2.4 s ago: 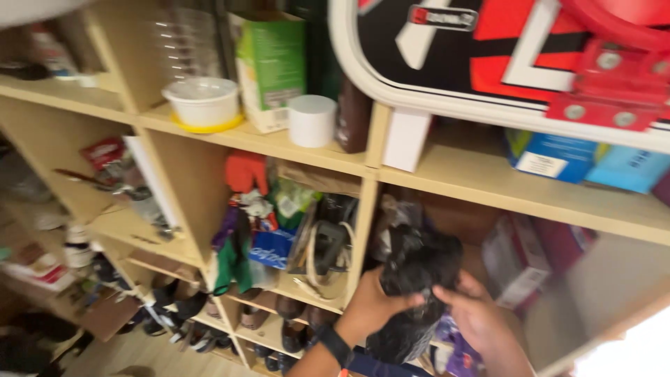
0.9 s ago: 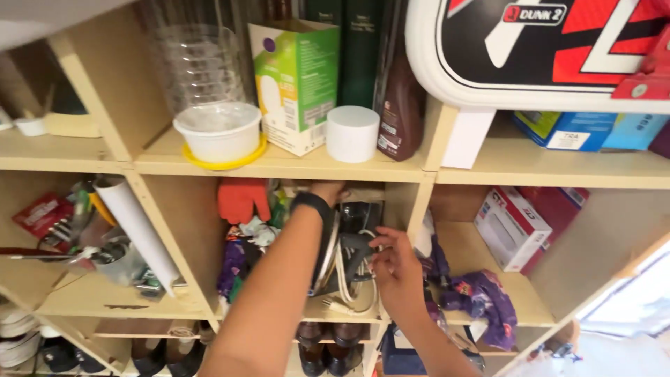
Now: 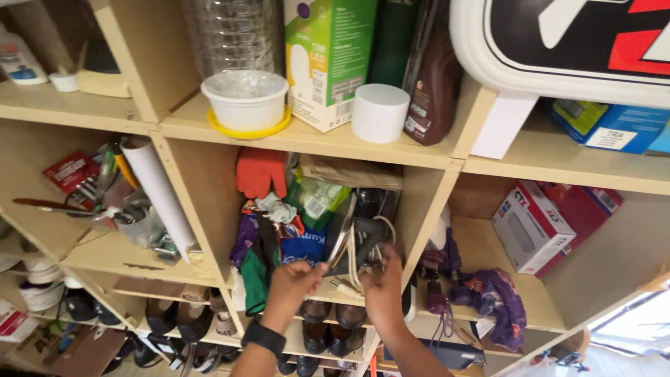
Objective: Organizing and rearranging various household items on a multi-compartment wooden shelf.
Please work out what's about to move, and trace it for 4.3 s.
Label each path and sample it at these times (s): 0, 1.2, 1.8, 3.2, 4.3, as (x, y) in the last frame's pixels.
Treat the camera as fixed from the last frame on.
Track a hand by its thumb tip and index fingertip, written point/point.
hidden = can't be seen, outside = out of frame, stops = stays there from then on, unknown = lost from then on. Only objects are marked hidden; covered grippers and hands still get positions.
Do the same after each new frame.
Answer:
clothes iron with cream cord: (358, 246) (363, 291) (526, 328) (528, 296) (440, 301)
left hand: (323, 267)/(319, 279) (318, 325)/(315, 314) (469, 337)/(471, 307) (483, 335)/(482, 325) (451, 335)/(419, 313)
right hand: (364, 271)/(380, 244) (375, 280)/(381, 268) (580, 313)/(569, 314) (613, 279)/(607, 280) (458, 309)/(458, 299)

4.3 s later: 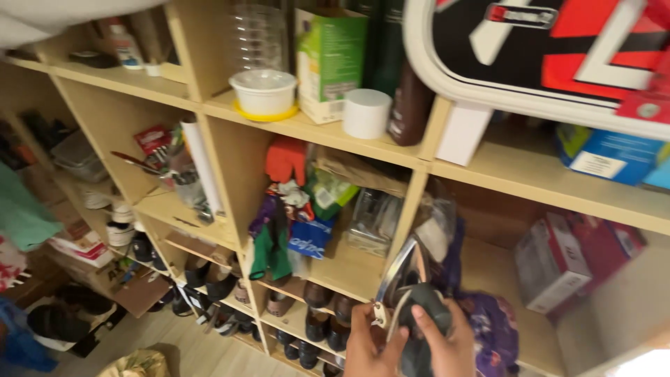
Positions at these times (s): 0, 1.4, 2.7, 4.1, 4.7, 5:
clothes iron with cream cord: (410, 304) (356, 246) (354, 237) (356, 246) stops
left hand: (403, 331)/(381, 306) (354, 292)/(330, 244) (333, 301)/(315, 265) (301, 231)/(303, 214) (303, 191)/(298, 162) (303, 199)/(303, 179)
right hand: (418, 311)/(425, 305) (363, 261)/(374, 236) (327, 275)/(334, 259) (307, 234)/(305, 225) (371, 141)/(377, 129) (373, 137)/(377, 129)

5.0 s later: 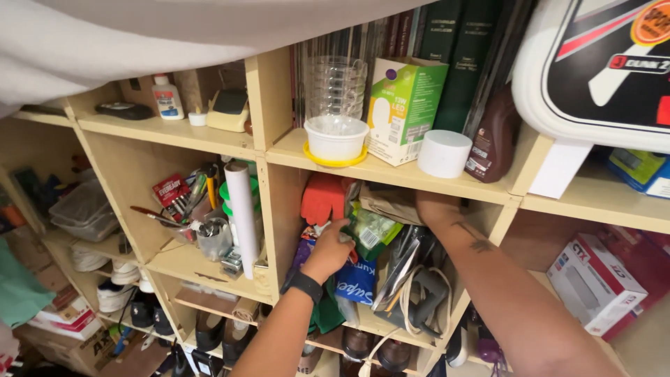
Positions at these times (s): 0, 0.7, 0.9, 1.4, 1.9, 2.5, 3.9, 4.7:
black plastic bag: hidden (372, 188) (368, 192) (352, 207) (448, 249) (642, 301) outside outside
folded brown paper bags: (394, 204) (379, 202) (376, 214) (368, 252) (436, 326) (615, 373) outside outside
white and red CTX box: (594, 285) (594, 285) (594, 285) (594, 285) (594, 285) (594, 285) (576, 268) (603, 277)
left hand: (351, 241)/(346, 219) (345, 262)/(342, 239) (343, 265)/(339, 243) (333, 272)/(333, 249) (421, 332)/(421, 297) (590, 361)/(579, 334) (596, 284)/(555, 255) (609, 290)/(583, 256)
right hand: (421, 173)/(422, 165) (382, 216)/(393, 166) (402, 185)/(405, 160) (382, 237)/(363, 205) (472, 321)/(456, 298) outside/(635, 344) outside outside

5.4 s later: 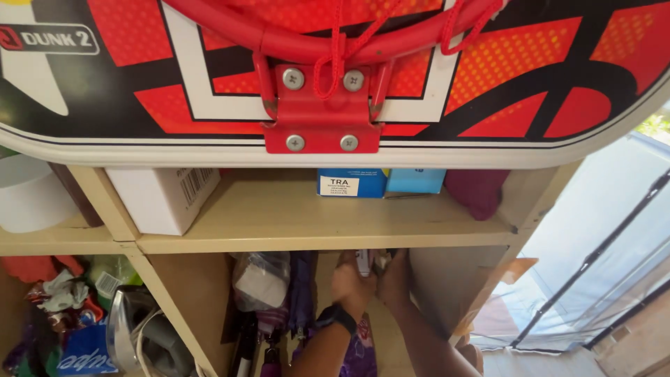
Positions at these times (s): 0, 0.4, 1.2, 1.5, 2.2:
white and red CTX box: (363, 262) (391, 259) (385, 264) (374, 265) (307, 296)
left hand: (374, 266)/(356, 245) (398, 267)/(373, 244) (406, 276)/(362, 223) (378, 284)/(351, 237) outside
right hand: (373, 260)/(399, 232) (376, 292)/(394, 263) (388, 326)/(407, 285) (364, 328)/(380, 287) (76, 263)/(98, 221)

